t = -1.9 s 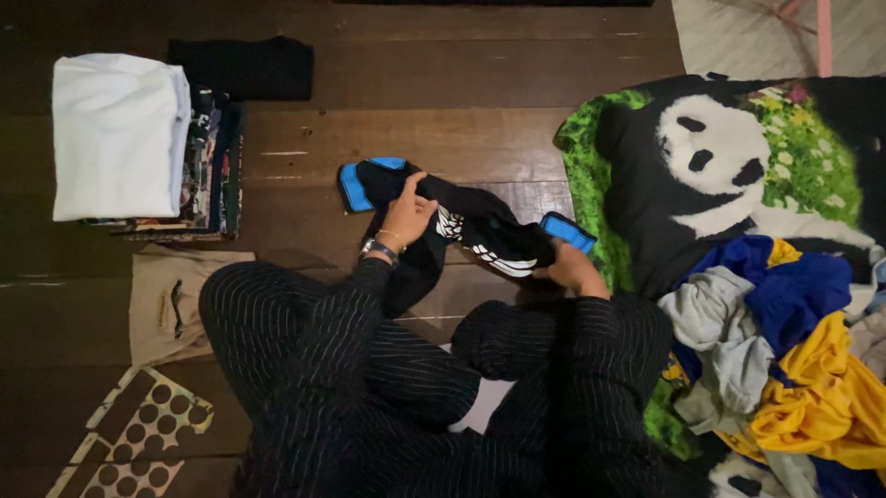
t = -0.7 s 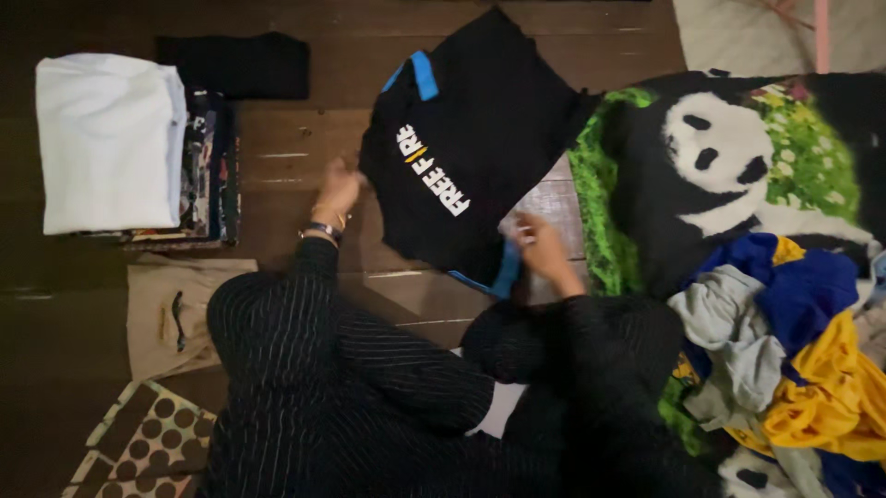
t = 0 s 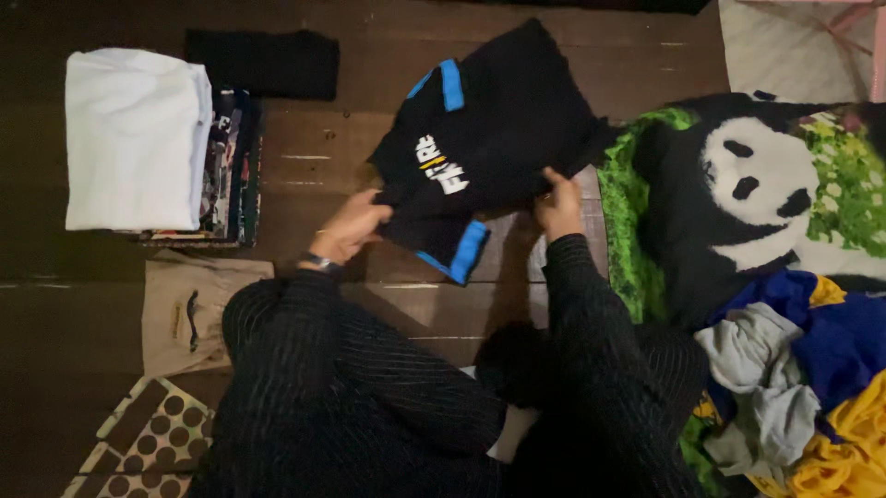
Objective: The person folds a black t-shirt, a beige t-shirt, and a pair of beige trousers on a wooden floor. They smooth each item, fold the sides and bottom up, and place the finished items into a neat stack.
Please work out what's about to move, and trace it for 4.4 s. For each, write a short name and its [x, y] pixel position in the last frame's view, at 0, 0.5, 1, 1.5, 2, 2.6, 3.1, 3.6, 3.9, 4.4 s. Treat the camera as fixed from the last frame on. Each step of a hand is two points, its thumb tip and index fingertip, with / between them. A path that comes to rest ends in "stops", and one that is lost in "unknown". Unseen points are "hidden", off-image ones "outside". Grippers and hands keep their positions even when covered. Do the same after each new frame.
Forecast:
black t-shirt with blue trim and Free Fire logo: [487, 142] [467, 157] [466, 165] [469, 185] [468, 187] [523, 192] [504, 47] [491, 164] [488, 170] [484, 175]
left hand: [388, 214]/[398, 203] [334, 182]/[325, 181] [360, 236]/[335, 222] [326, 190]/[326, 194] [349, 208]/[338, 201] [343, 77]/[347, 80] [295, 65]/[286, 20] [356, 218]/[356, 223] [353, 236]/[350, 244] [352, 211]/[321, 186]
right hand: [547, 170]/[564, 164] [598, 222]/[600, 206] [574, 216]/[585, 215] [631, 196]/[619, 202] [598, 240]/[614, 208] [675, 143]/[676, 128] [725, 131]/[735, 112] [597, 256]/[589, 244] [595, 262]/[589, 253] [586, 245]/[615, 248]

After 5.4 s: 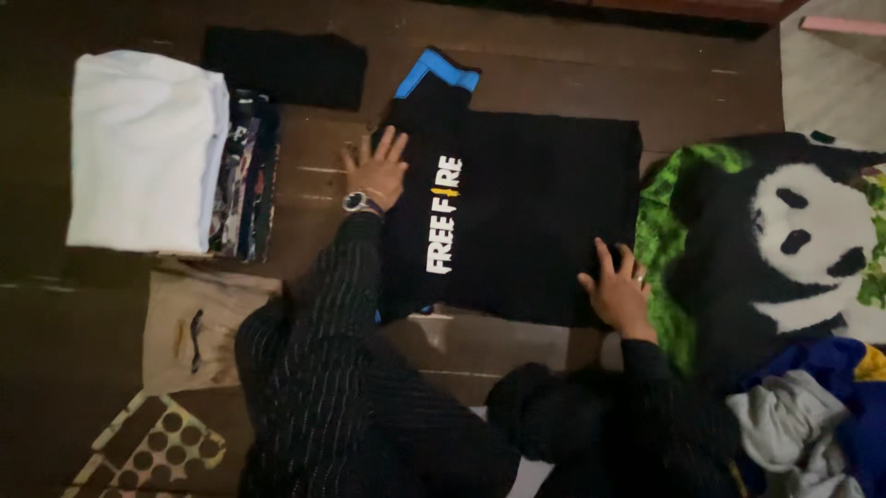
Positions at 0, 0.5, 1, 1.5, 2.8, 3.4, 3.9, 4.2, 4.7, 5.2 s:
black t-shirt with blue trim and Free Fire logo: [505, 214] [497, 209] [499, 212] [502, 215] [495, 200] [493, 205] [489, 203] [484, 195] [495, 198] [493, 192]
left hand: [405, 163]/[403, 133] [351, 173]/[371, 127] [358, 312]/[407, 263] [398, 281]/[384, 284] [352, 234]/[348, 215] [335, 234]/[337, 220] [332, 214]/[334, 202] [370, 206]/[359, 181] [369, 206]/[358, 198] [357, 202]/[354, 198]
right hand: [581, 277]/[599, 242] [592, 272]/[614, 234] [529, 318]/[536, 283] [542, 303]/[534, 283] [591, 277]/[593, 262] [594, 277]/[603, 264] [611, 291]/[615, 266] [613, 270]/[619, 259] [638, 251]/[637, 248] [646, 229]/[645, 232]

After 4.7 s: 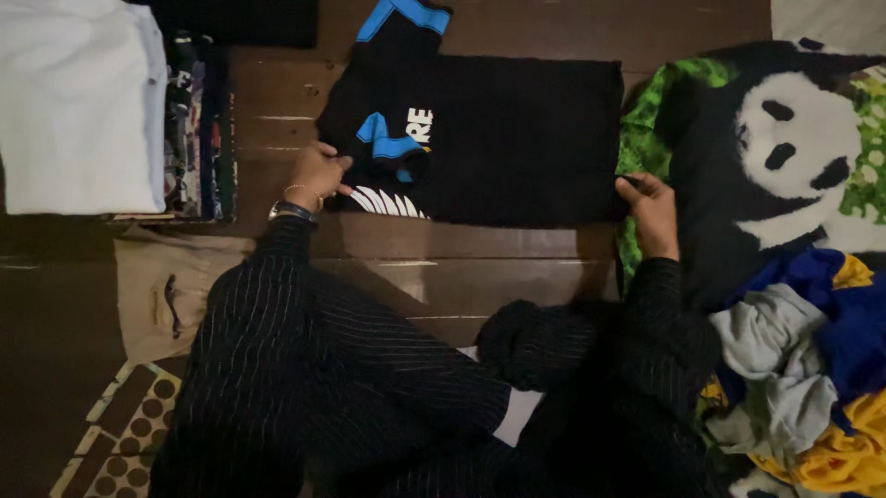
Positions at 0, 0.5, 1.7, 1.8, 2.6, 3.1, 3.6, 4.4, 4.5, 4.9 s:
left hand: [345, 162]/[333, 155] [334, 160]/[330, 157] [327, 203]/[323, 180] [323, 203]/[326, 183] [330, 190]/[353, 190] [341, 190]/[354, 194] [341, 186]/[347, 190] [352, 172]/[356, 146] [351, 177]/[356, 150] [370, 183]/[369, 161]
right hand: [621, 183]/[619, 180] [627, 158]/[626, 161] [609, 174]/[620, 171] [613, 176]/[628, 171] [424, 139]/[429, 130] [427, 126]/[435, 104] [417, 193]/[393, 174] [422, 217]/[390, 200] [418, 224]/[392, 201] [426, 194]/[423, 165]

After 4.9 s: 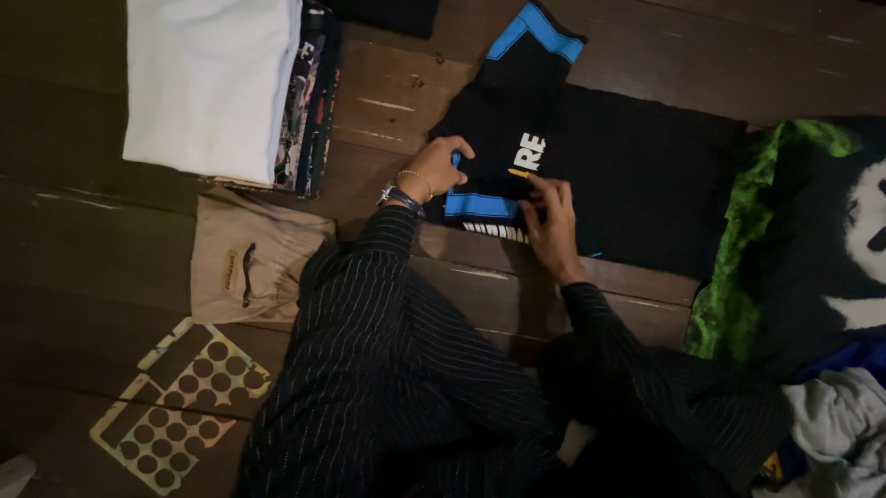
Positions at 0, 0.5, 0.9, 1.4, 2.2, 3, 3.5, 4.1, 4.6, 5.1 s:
black t-shirt with blue trim and Free Fire logo: [581, 170] [577, 169] [578, 167] [579, 166] [572, 161] [559, 186] [568, 187] [559, 202] stops
left hand: [465, 181]/[468, 157] [429, 164]/[433, 141] [418, 199]/[415, 193] [415, 195]/[410, 192] [408, 202]/[400, 187] [419, 128]/[413, 118] [464, 111]/[448, 92] [442, 141]/[451, 130] [445, 143]/[442, 134] [453, 179]/[473, 180]
right hand: [522, 204]/[528, 175] [498, 205]/[501, 170] [455, 228]/[457, 187] [513, 231]/[521, 189] [625, 261]/[625, 241] [659, 173]/[684, 159] [609, 137]/[634, 97] [624, 170]/[629, 152] [599, 217]/[607, 193] [601, 216]/[610, 196]

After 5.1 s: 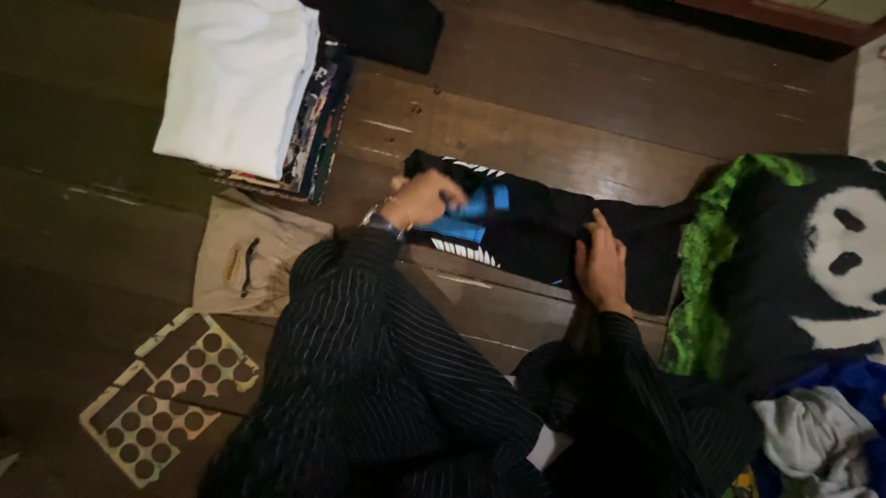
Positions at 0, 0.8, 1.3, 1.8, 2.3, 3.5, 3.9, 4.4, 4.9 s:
left hand: [442, 206]/[461, 207] [421, 168]/[412, 149] [434, 191]/[417, 153] [432, 184]/[415, 155] [431, 200]/[416, 159] [431, 197]/[416, 160] [433, 200]/[421, 155] [434, 191]/[428, 167] [410, 188]/[415, 165]
right hand: [579, 245]/[587, 227] [575, 248]/[583, 227] [591, 246]/[605, 219] [670, 236]/[707, 235] [706, 227]/[734, 217] [701, 232]/[702, 240] [693, 233]/[715, 226] [684, 232]/[704, 231] [698, 225]/[698, 222]

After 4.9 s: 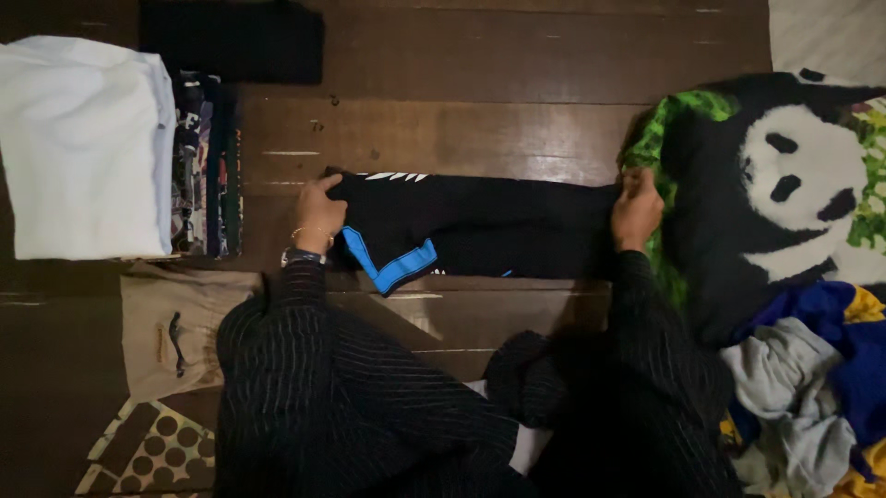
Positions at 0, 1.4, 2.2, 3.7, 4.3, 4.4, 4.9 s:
left hand: [337, 201]/[336, 176] [436, 233]/[431, 221] [322, 199]/[328, 196] [355, 215]/[348, 218] [320, 203]/[313, 198] [316, 194]/[317, 189] [306, 172]/[309, 159]
right hand: [631, 176]/[630, 173] [619, 209]/[630, 186] [440, 270]/[426, 258] [414, 221]/[426, 193] [398, 232]/[398, 197] stops

